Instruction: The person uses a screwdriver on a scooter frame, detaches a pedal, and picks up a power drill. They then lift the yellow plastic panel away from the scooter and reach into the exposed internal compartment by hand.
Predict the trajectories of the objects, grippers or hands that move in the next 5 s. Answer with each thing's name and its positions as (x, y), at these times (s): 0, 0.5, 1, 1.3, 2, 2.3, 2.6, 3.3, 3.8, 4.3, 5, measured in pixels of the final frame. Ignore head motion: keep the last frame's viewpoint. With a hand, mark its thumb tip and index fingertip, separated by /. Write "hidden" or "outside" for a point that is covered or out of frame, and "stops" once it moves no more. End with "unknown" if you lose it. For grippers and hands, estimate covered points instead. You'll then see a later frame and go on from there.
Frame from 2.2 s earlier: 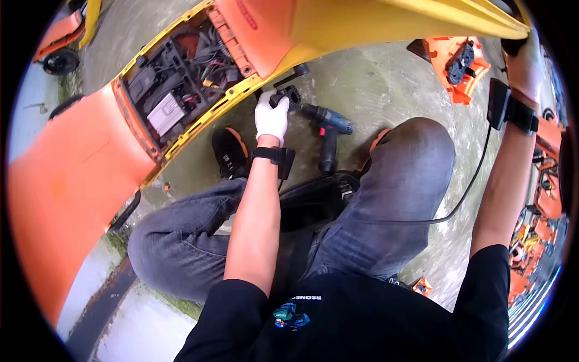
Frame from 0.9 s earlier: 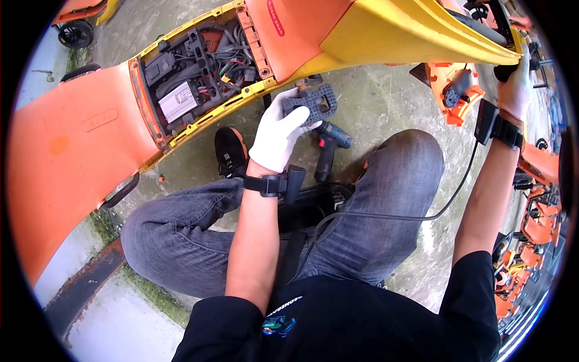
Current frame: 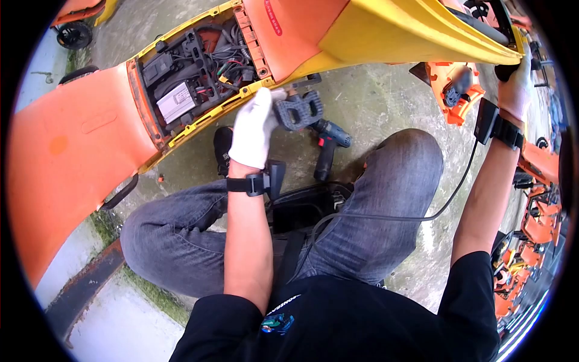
black pedal: (299, 110) (309, 98) stops
cordless power drill: (328, 140) (328, 140) (328, 140) (331, 137) (335, 137) (337, 137) (337, 138) (406, 157) (499, 196) (513, 189) (529, 195)
long black-handled screwdriver: (505, 71) (505, 72) (504, 70) (503, 73) (507, 74) (516, 70) (528, 67) (512, 118) (519, 179) (538, 210) (543, 143)
left hand: (258, 89)/(284, 91) (265, 98)/(272, 101) (322, 164)/(310, 162) (323, 178)/(313, 175) (331, 163)/(315, 156) (334, 166)/(316, 156) (332, 164)/(315, 151) (387, 154)/(379, 157) (468, 198)/(457, 192) (486, 215)/(482, 197) (490, 242)/(493, 201)
right hand: (505, 54)/(520, 38) (505, 52)/(520, 38) (505, 52)/(521, 42) (522, 47)/(521, 35) (526, 48)/(516, 40) (520, 47)/(514, 39) (526, 53)/(517, 39) (496, 135)/(491, 128) (503, 180)/(496, 180) (519, 196)/(517, 195) (520, 212)/(503, 175)

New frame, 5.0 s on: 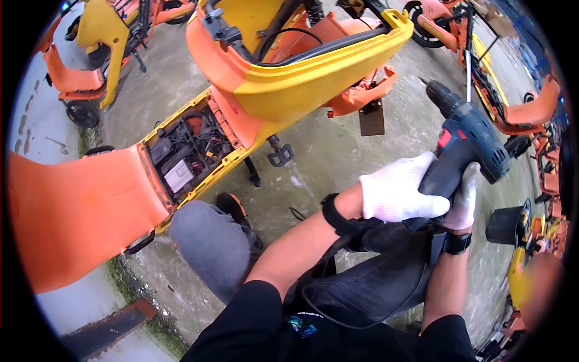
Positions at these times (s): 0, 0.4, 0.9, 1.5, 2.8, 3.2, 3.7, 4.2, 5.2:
cordless power drill: (463, 140) (458, 140) (435, 129) (432, 118) (440, 133) (442, 135) (441, 139) (443, 146) (436, 155)
long black-handled screwdriver: (469, 86) (461, 82) (427, 70) (428, 164) (440, 169) (443, 171) (449, 172) (450, 173) (430, 167)
black plastic storage bin: (315, 248) (315, 248) (315, 248) (315, 248) (315, 248) (315, 248) (315, 248) (320, 243) (264, 259)
left hand: (441, 206)/(436, 171) (441, 194)/(430, 159) (423, 172)/(402, 146) (355, 74)/(350, 52) (261, 81)/(259, 61) (264, 82)/(257, 69) (312, 135)/(334, 108) (334, 261)/(319, 249) (288, 288)/(288, 284)
right hand: (477, 165)/(446, 144) (461, 151)/(433, 130) (442, 137)/(422, 122) (451, 104)/(426, 98) (461, 117)/(437, 109) (465, 119)/(442, 109) (469, 120)/(448, 108) (467, 124)/(448, 115) (438, 144)/(427, 146)

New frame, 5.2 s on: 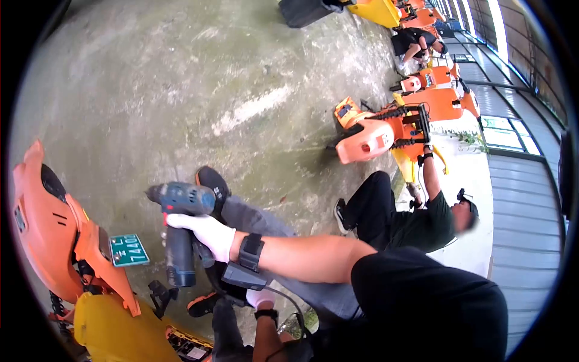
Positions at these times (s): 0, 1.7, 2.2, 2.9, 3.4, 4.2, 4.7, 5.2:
cordless power drill: (181, 213) (393, 216) (372, 249) (376, 269) (398, 170) (385, 4) (335, 9) outside
black plastic storage bin: (237, 285) (116, 224) (97, 192) (93, 184) (85, 174) (65, 175) hidden hidden
left hand: (262, 277)/(258, 275) (118, 259)/(98, 230) (96, 213)/(85, 206) (81, 204)/(82, 214) (70, 208)/(69, 208) (78, 220)/(78, 222) unknown
right hand: (170, 215)/(167, 218) (393, 232)/(388, 222) (363, 265)/(360, 258) (360, 286)/(354, 279) (366, 272)/(362, 267) (383, 5)/(377, 10) (336, 19)/(336, 29) outside

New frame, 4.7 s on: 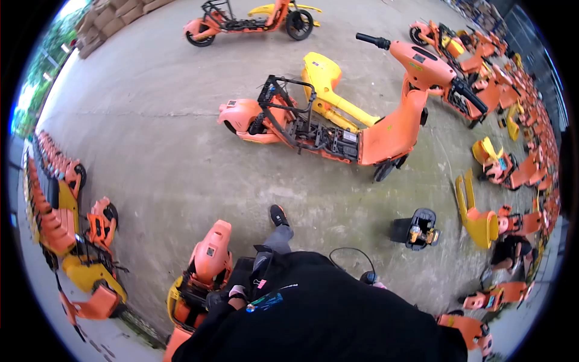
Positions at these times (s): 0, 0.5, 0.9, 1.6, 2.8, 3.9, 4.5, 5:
cordless power drill: (369, 278) (362, 226) (361, 180) (297, 127) (181, 111) (112, 174) (99, 231) (106, 270)
black plastic storage bin: (241, 276) (215, 239) (217, 201) (300, 273) (240, 238) (228, 185) (167, 196) (131, 183)
left hand: (235, 261)/(233, 252) (213, 248)/(211, 241) (210, 216)/(209, 214) (303, 266)/(304, 269) (241, 233)/(248, 241) (218, 175)/(220, 175) (154, 184)/(160, 187) (116, 183)/(123, 181)
right hand: (359, 286)/(363, 286) (359, 239)/(362, 241) (365, 195)/(369, 194) (306, 138)/(305, 139) (188, 114)/(192, 114) (115, 172)/(117, 170) (99, 227)/(100, 226) (105, 263)/(106, 265)

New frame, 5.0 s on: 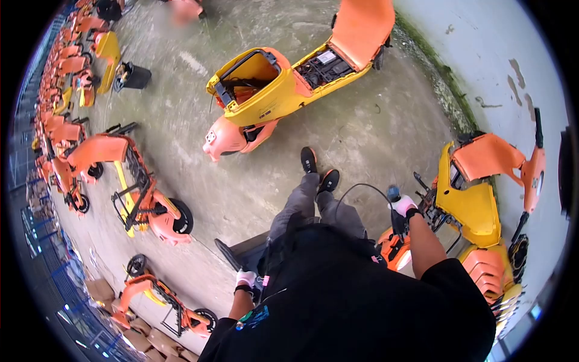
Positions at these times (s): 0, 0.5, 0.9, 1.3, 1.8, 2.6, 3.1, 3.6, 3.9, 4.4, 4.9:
cordless power drill: (394, 195) (386, 148) (361, 121) (352, 120) stops
long black-handled screwdriver: hidden hidden hidden hidden (357, 122) hidden hidden hidden (361, 107) stops
black plastic storage bin: (244, 255) (267, 232) (267, 191) (292, 166) (295, 165) (289, 163) stops
orange scooter with yellow panel: (280, 86) (280, 86) (280, 86) (280, 86) (280, 86) (291, 83) (289, 83) (288, 82) (287, 74) (274, 73) (264, 70)
left hand: (252, 271)/(250, 266) (273, 253)/(268, 246) (274, 212)/(269, 207) (285, 184)/(284, 178) (275, 176)/(273, 172) (268, 77)/(264, 86) (266, 88)/(266, 87) (268, 84)/(267, 90) stops
right hand: (388, 204)/(395, 201) (383, 156)/(392, 149) (360, 127)/(367, 120) (356, 125)/(359, 119) (358, 129)/(360, 123) (319, 94)/(318, 88) (321, 94)/(319, 89) (322, 89)/(322, 90) (315, 84)/(317, 78) (266, 62)/(276, 53) (265, 60)/(274, 53)

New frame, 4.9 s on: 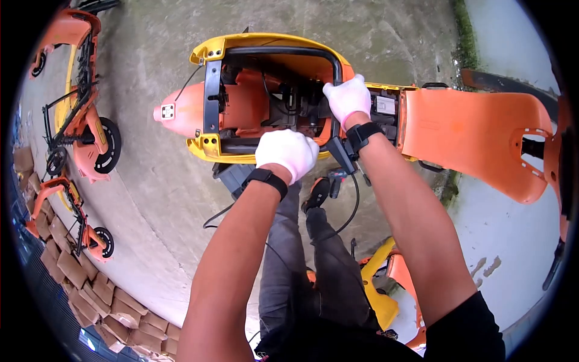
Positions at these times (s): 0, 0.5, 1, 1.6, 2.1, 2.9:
orange scooter with yellow panel: (317, 109) (321, 112) (321, 121) (317, 120) (323, 118) (256, 111)
left hand: (309, 138)/(297, 149) (309, 142)/(297, 152) (304, 155)/(292, 163) (303, 145)/(293, 151) (306, 141)/(291, 148) (241, 125)/(238, 110)
right hand: (330, 82)/(351, 81) (334, 85)/(352, 82) (329, 95)/(356, 83) (327, 87)/(353, 79) (391, 97)/(382, 101) (317, 134)/(306, 127)

